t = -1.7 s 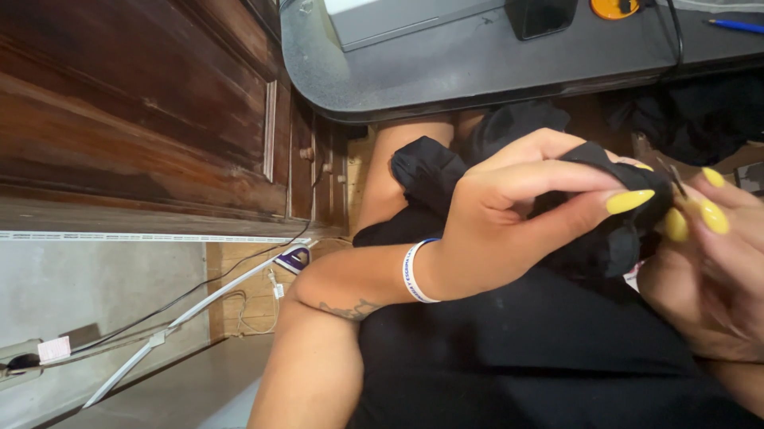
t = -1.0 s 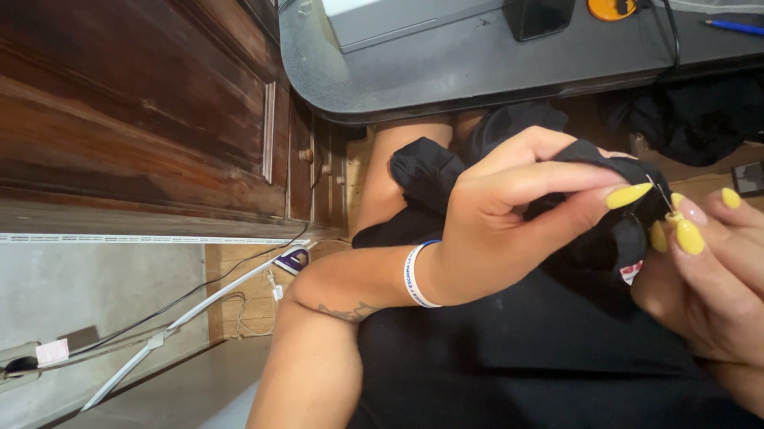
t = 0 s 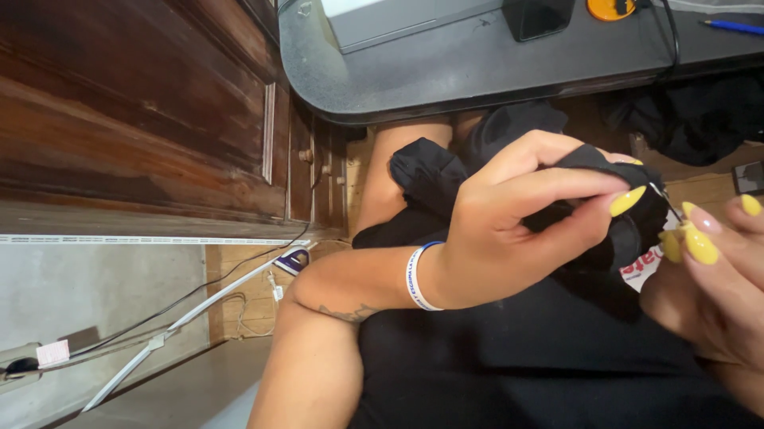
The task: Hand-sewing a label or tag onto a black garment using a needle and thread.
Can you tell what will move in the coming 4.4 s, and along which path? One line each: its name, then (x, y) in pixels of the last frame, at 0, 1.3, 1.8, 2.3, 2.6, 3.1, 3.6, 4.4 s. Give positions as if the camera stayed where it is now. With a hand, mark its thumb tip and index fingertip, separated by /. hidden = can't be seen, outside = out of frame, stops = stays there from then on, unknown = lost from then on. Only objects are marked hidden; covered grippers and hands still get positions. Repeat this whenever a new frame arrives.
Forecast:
black garment: (621, 238) (621, 239) (631, 255) (609, 237) (610, 238) (613, 241) (619, 233) (602, 209)
seam ripper with a cream handle: (680, 220) (676, 217) (681, 197) (668, 216) (668, 217) (662, 207) (746, 134) (718, 154)
left hand: (613, 197)/(619, 187) (616, 197)/(620, 191) (626, 213)/(635, 209) (609, 195)/(619, 188) (606, 196)/(617, 187) (613, 200)/(617, 189) (612, 197)/(611, 192) (580, 167)/(576, 159)
right hand: (652, 252)/(697, 259) (649, 239)/(693, 254) (660, 221)/(699, 226) (661, 230)/(690, 247) (656, 238)/(688, 254) (659, 232)/(671, 240) (745, 163)/(717, 150) (665, 160)/(668, 155)

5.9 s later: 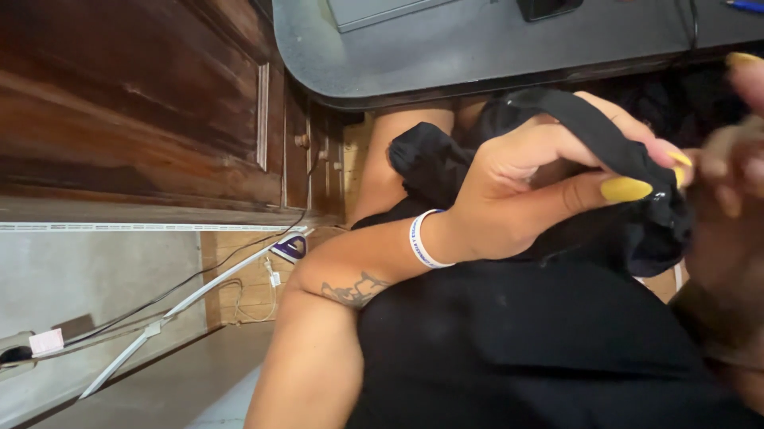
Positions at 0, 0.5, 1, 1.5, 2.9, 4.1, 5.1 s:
black garment: (615, 232) (619, 247) (620, 249) (623, 254) (624, 250) (610, 221) (611, 224)
seam ripper with a cream handle: hidden (705, 223) (699, 222) (692, 221) (688, 226) (705, 163) (735, 152)
left hand: (623, 184)/(626, 182) (622, 204)/(634, 198) (616, 207)/(624, 201) (629, 214)/(637, 201) (616, 205)/(655, 185) (608, 176)/(620, 169) (612, 191)/(613, 191)
right hand: outside/(731, 94) (728, 230)/(717, 214) (707, 202)/(698, 232) (689, 218)/(677, 221) (672, 237)/(723, 245) (663, 174)/(661, 155) (673, 155)/(685, 158)

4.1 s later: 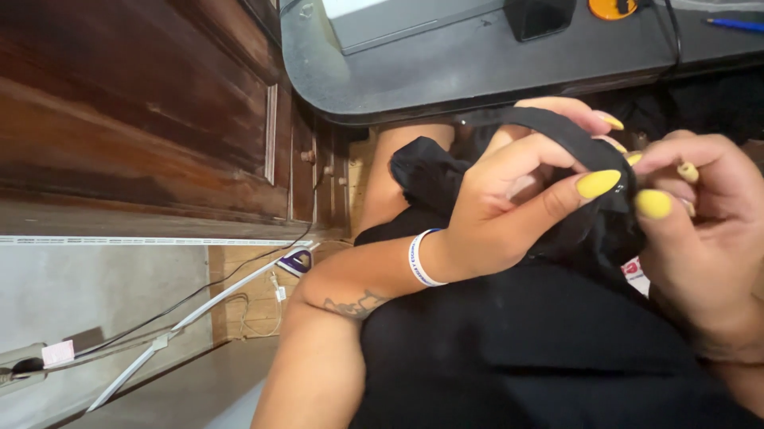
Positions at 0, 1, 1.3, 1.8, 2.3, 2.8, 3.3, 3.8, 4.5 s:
black garment: (597, 226) (597, 229) (593, 245) (608, 247) (608, 250) (611, 251) (608, 244) (598, 243) (596, 250)
seam ripper with a cream handle: (685, 172) (711, 160) (664, 154) (675, 192) (682, 220) (671, 216) (668, 207) (680, 216) (670, 219)
left hand: (590, 182)/(601, 176) (595, 197)/(597, 197) (595, 218)/(622, 201) (601, 210)/(616, 192) (600, 221)/(605, 218) (606, 221)/(614, 213) (593, 203)/(631, 190) (592, 207)/(621, 197) (604, 220)/(633, 211)
right hand: (647, 182)/(645, 165) (653, 164)/(665, 167) (625, 174)/(633, 188) (733, 229)/(737, 168) (718, 236)/(700, 211) (697, 226)/(697, 209) (686, 223)/(697, 216) (705, 232)/(708, 217) (687, 232)/(687, 220)

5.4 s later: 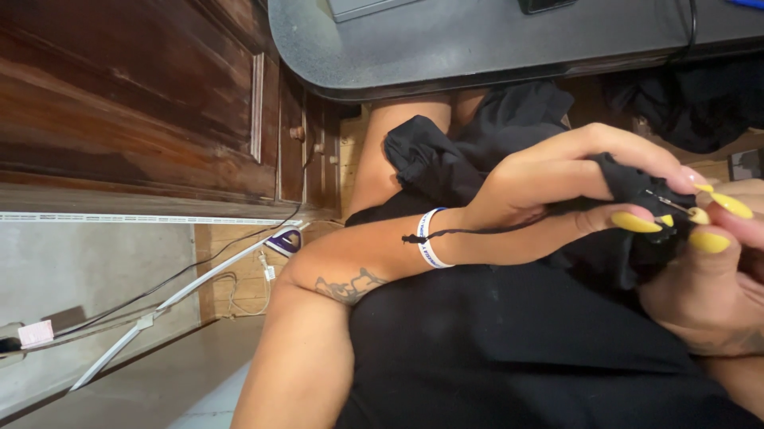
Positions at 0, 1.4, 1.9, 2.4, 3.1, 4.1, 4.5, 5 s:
black garment: (615, 250) (608, 213) (616, 216) (616, 224) (621, 235) (596, 240) (605, 243) (604, 227)
seam ripper with a cream handle: (690, 213) hidden hidden hidden (698, 212) (661, 201) (680, 188) (709, 167)
left hand: (635, 221)/(668, 209) (602, 165)/(600, 178) (594, 170)/(629, 189) (604, 179)/(620, 198) (613, 204)/(622, 197) (613, 210)/(619, 205) (620, 215)/(617, 201) (604, 184)/(613, 181)
right hand: (716, 239)/(712, 221) (685, 154)/(688, 162) (710, 162)/(706, 148) (726, 229)/(720, 167) (727, 232)/(707, 203) (675, 221)/(680, 196) (712, 203)/(716, 180) (654, 173)/(664, 163)

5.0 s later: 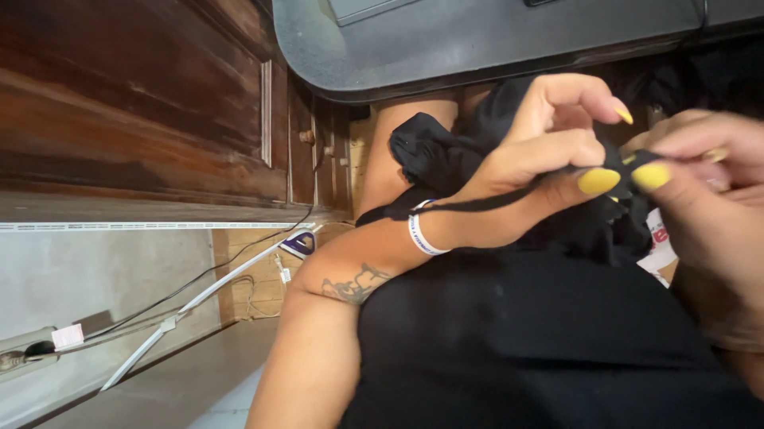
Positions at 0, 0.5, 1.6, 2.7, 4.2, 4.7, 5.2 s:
black garment: (603, 220) (617, 202) (635, 224) (633, 234) (618, 239) (603, 244) (591, 244)
seam ripper with a cream handle: (710, 156) hidden hidden (694, 203) (669, 201) (649, 200) (633, 194)
left hand: (596, 177)/(607, 174) (587, 166)/(603, 187) (591, 188)/(623, 198) (596, 209)/(618, 205) (607, 210)/(632, 193) (612, 214)/(629, 223) (616, 200)/(647, 220)
right hand: (653, 164)/(664, 153) (707, 137)/(704, 149) (747, 161)/(763, 121) (744, 227)/(723, 204) (689, 221)/(692, 198) (659, 211)/(683, 202) (645, 209)/(675, 199)

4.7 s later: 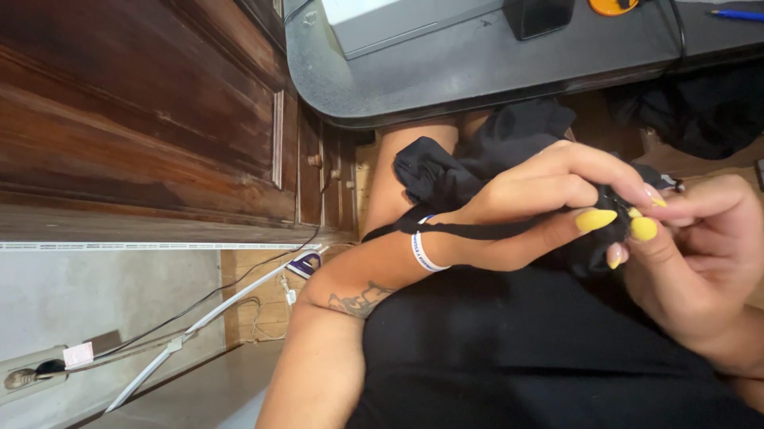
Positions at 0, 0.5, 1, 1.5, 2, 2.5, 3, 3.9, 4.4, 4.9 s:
black garment: (585, 250) (574, 250) (587, 226) (589, 231) (596, 234) (583, 224) (601, 224) (595, 211) (587, 221) (588, 221)
seam ripper with a cream handle: (633, 213) (616, 207) (656, 200) (650, 209) (672, 205) (667, 192) (706, 175) (715, 158) (702, 195) (681, 199)
left hand: (589, 222)/(609, 232) (591, 209)/(625, 229) (559, 190)/(585, 206) (565, 194)/(599, 208) (571, 197)/(592, 215) (566, 179)/(580, 203) (575, 192)/(578, 153) (569, 171)/(580, 175) (575, 175)/(583, 168) (579, 184)/(569, 193)
right hand: (642, 223)/(663, 214) (628, 221)/(654, 212) (683, 213)/(690, 202) (681, 228)/(693, 220) (694, 222)/(702, 211) (608, 193)/(619, 182) (647, 179)/(659, 168) (653, 169)/(664, 159) (632, 182)/(648, 170) (627, 188)/(634, 183)

